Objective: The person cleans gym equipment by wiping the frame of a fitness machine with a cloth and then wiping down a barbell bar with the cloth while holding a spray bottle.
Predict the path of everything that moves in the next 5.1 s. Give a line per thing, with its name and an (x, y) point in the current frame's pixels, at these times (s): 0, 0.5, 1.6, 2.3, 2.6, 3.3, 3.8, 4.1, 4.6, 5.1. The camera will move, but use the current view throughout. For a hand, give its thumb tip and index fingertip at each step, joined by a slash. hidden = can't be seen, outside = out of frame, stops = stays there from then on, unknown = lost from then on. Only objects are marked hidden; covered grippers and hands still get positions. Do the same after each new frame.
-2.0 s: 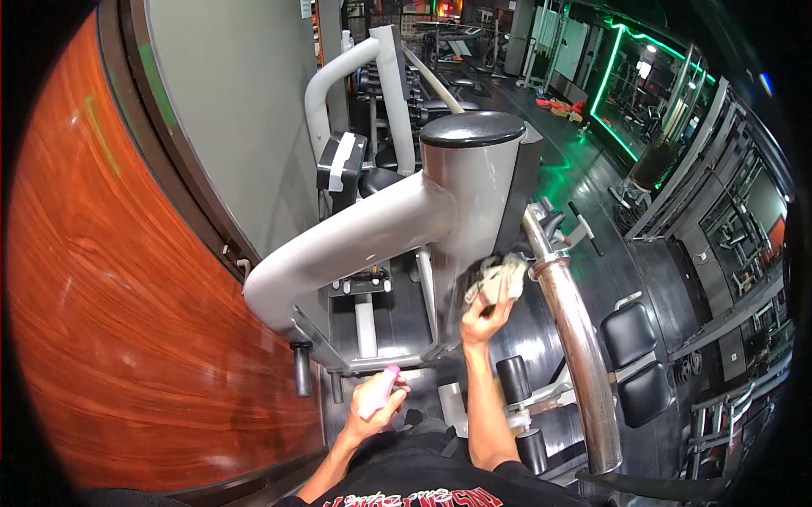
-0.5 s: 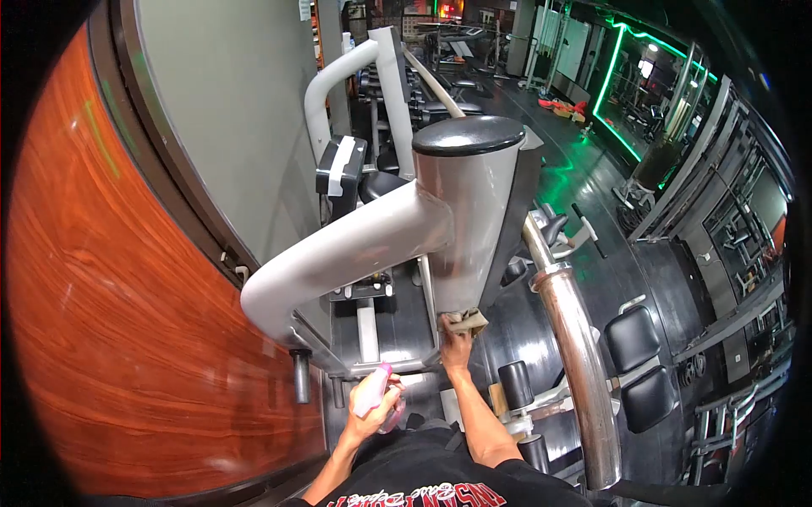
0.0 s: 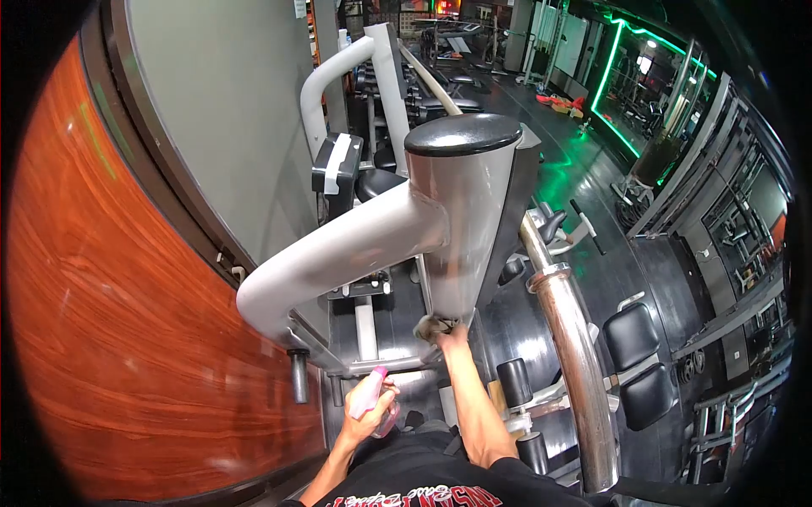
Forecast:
beige cleaning cloth: (434, 328) (424, 304) (333, 304) (349, 302) (394, 287) (316, 318) (308, 333) (406, 284) (493, 238) (458, 326)
pink spray bottle: (373, 398) (369, 397) (326, 414) (311, 432) (321, 420) (303, 429) (318, 412) (349, 400) (371, 390) (380, 387)
left hand: (392, 394)/(390, 378) (390, 393)/(388, 380) (343, 406)/(340, 396) (325, 421)/(320, 412) (337, 412)/(333, 401) (314, 417)/(309, 409) (333, 401)/(329, 391) (368, 395)/(366, 383) (392, 386)/(391, 374) (400, 382)/(399, 371)
right hand: (452, 312)/(443, 305) (437, 303)/(428, 292) (302, 311)/(306, 302) (372, 286)/(361, 275) (419, 263)/(404, 250) (301, 335)/(308, 319) (325, 306)/(324, 295) (412, 273)/(417, 269) (464, 257)/(465, 231) (446, 341)/(440, 316)

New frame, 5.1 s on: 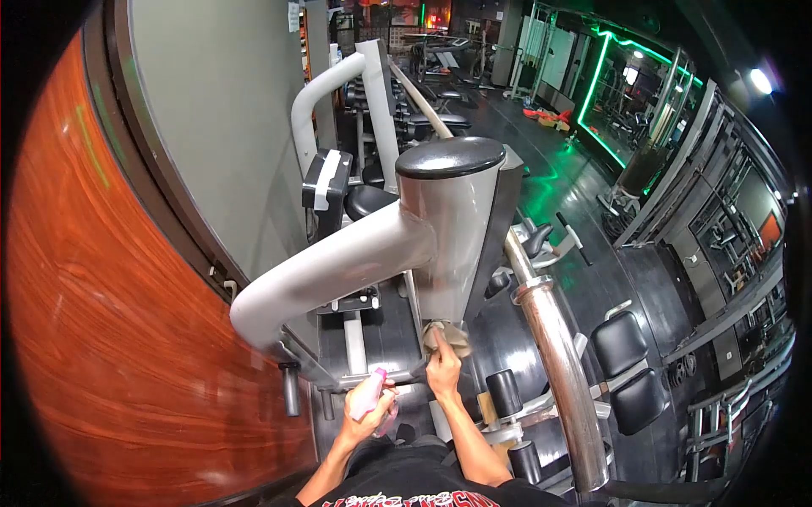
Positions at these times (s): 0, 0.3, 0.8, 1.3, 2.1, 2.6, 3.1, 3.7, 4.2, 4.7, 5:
beige cleaning cloth: (447, 338) (500, 252) (459, 323) (508, 243) (463, 279) (452, 338) (436, 330) (485, 292) (454, 379) (468, 423) (486, 436)
pink spray bottle: (372, 398) (376, 400) (378, 403) (382, 406) (367, 440) (361, 454) (371, 453) (372, 459) (372, 465) (379, 492) (397, 505)
left hand: (391, 394)/(390, 383) (397, 397)/(397, 386) (398, 401)/(398, 390) (403, 402)/(403, 390) (390, 437)/(389, 426) (379, 449)/(378, 438) (391, 448)/(389, 439) (391, 455)/(390, 445) (391, 464)/(390, 453) (405, 492)/(405, 479) outside/(421, 497)
right hand: (436, 354)/(429, 330) (453, 276)/(480, 248) (449, 332)/(459, 313) (467, 254)/(488, 225) (426, 289)/(427, 264) (442, 354)/(447, 337) (426, 341)/(420, 332) (468, 308)/(485, 284) (458, 369)/(462, 358) (496, 418)/(488, 398) (511, 431)/(504, 412)

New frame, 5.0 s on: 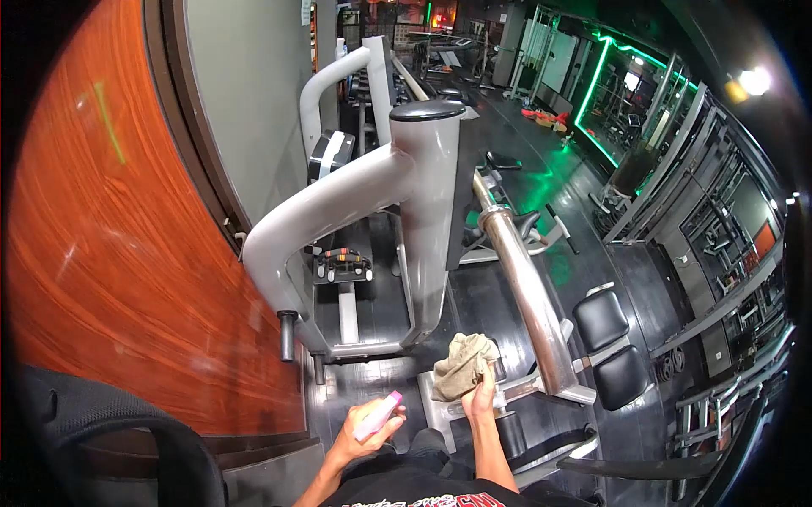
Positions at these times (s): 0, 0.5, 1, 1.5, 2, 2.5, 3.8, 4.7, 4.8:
beige cleaning cloth: (463, 364) (497, 367) (552, 345) (555, 339) (548, 327) (538, 316) (560, 316) (556, 338) (544, 320)
pink spray bottle: (377, 417) (429, 428) (486, 399) (508, 384) (507, 386) (505, 412) (524, 359) (486, 429) (492, 431)
left hand: (399, 421)/(400, 410) (456, 423)/(451, 412) (526, 406)/(505, 382) (545, 395)/(524, 368) (540, 393)/(522, 372) (529, 399)/(513, 381) (531, 360)/(532, 353) (502, 411)/(506, 404) (507, 412)/(511, 405)
right hand: (485, 359)/(479, 342) (536, 353)/(523, 340) (564, 347)/(555, 329) (569, 346)/(562, 327) (561, 332)/(553, 313) (558, 315)/(546, 298) (583, 312)/(575, 294) (572, 367)/(557, 362) (563, 349)/(551, 340)

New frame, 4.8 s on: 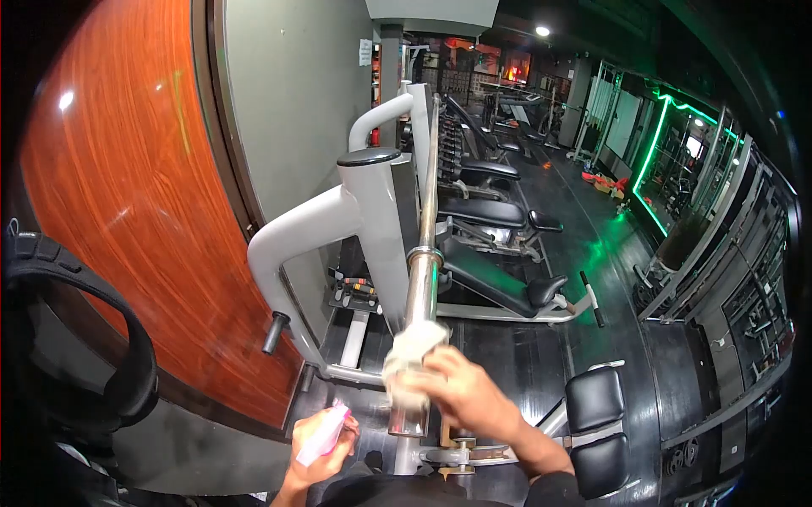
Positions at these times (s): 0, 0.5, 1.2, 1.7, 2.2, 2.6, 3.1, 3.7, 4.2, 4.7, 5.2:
beige cleaning cloth: (414, 359) (411, 375) (414, 408) (429, 273) (428, 258) (441, 263) (420, 284) (419, 261) (411, 333) (413, 377) (430, 272)
pink spray bottle: (322, 435) (323, 439) (337, 464) (371, 445) (376, 450) (404, 449) (348, 453) (341, 448) (343, 453) (351, 461) (358, 458)
left hand: (350, 430)/(351, 423) (354, 436)/(352, 428) (363, 450)/(356, 450) (421, 439)/(381, 422) (423, 439)/(382, 428) (427, 432)/(402, 425) (395, 446)/(367, 433) (374, 442)/(361, 434) (385, 447)/(361, 436) (384, 450)/(366, 443) (387, 450)/(374, 439)
right hand: (442, 400)/(403, 376) (432, 421)/(394, 413) (442, 438)/(408, 440) (445, 300)/(428, 282) (446, 277)/(432, 257) (448, 270)/(441, 255) (436, 317)/(416, 302) (438, 279)/(420, 260) (435, 356)/(408, 347) (442, 405)/(414, 397) (444, 296)/(430, 276)

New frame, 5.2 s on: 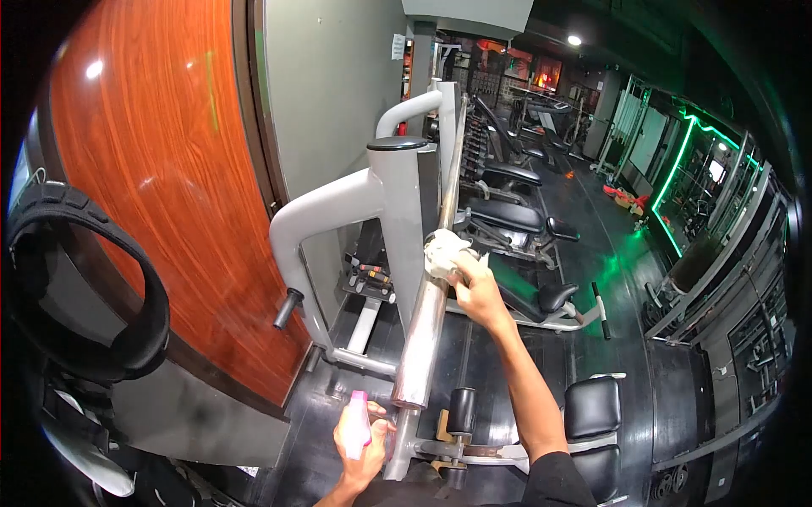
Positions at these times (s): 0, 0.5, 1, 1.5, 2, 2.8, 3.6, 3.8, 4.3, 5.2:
beige cleaning cloth: (445, 255) (432, 296) (446, 245) (448, 237) (413, 338) (436, 244) (439, 241) (448, 246) (420, 322) (333, 379)
pink spray bottle: (358, 425) (355, 418) (385, 410) (406, 422) (322, 417) (349, 429) (393, 421) (405, 422) (344, 415) (286, 449)
left hand: (387, 419)/(375, 409) (392, 417)/(370, 402) (431, 401)/(392, 384) (414, 415)/(413, 399) (362, 414)/(336, 400) (391, 429)/(369, 411) (440, 412)/(396, 399) (431, 407)/(405, 394) (374, 405)/(362, 397) (311, 436)/(300, 429)
right hand: (457, 279)/(446, 258) (455, 330)/(436, 307) (452, 265)/(446, 243) (448, 256)/(440, 239) (434, 366)/(409, 357) (441, 258)/(428, 248) (453, 261)/(442, 242) (456, 261)/(450, 240) (435, 361)/(414, 349) (331, 421)/(301, 393)

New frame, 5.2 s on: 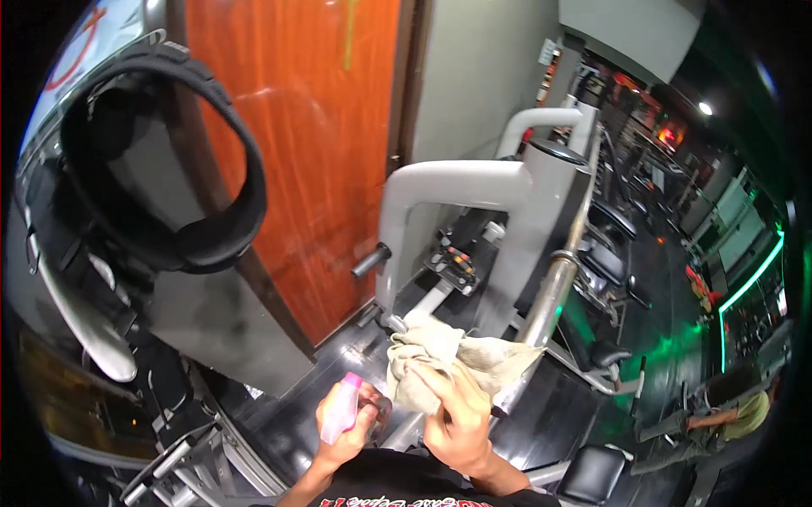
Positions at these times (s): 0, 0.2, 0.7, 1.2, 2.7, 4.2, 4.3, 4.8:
beige cleaning cloth: (447, 361) (376, 347) (322, 339) (285, 341) (419, 378) (568, 272) (558, 270) (555, 271)
pink spray bottle: (345, 409) (306, 405) (269, 396) (257, 398) (378, 444) (457, 366) (457, 368) (453, 373)
left hand: (380, 406)/(370, 394) (333, 400)/(326, 389) (287, 390)/(280, 375) (281, 409)/(264, 380) (409, 440)/(396, 426) (473, 413)/(485, 349) (473, 414)/(484, 354) (471, 414)/(477, 357)
right hand: (420, 400)/(411, 366) (390, 353)/(385, 333) (344, 320)/(333, 305) (309, 319)/(288, 313) (454, 362)/(429, 350) (579, 285)/(577, 266) (567, 282)/(563, 263) (559, 280)/(563, 263)

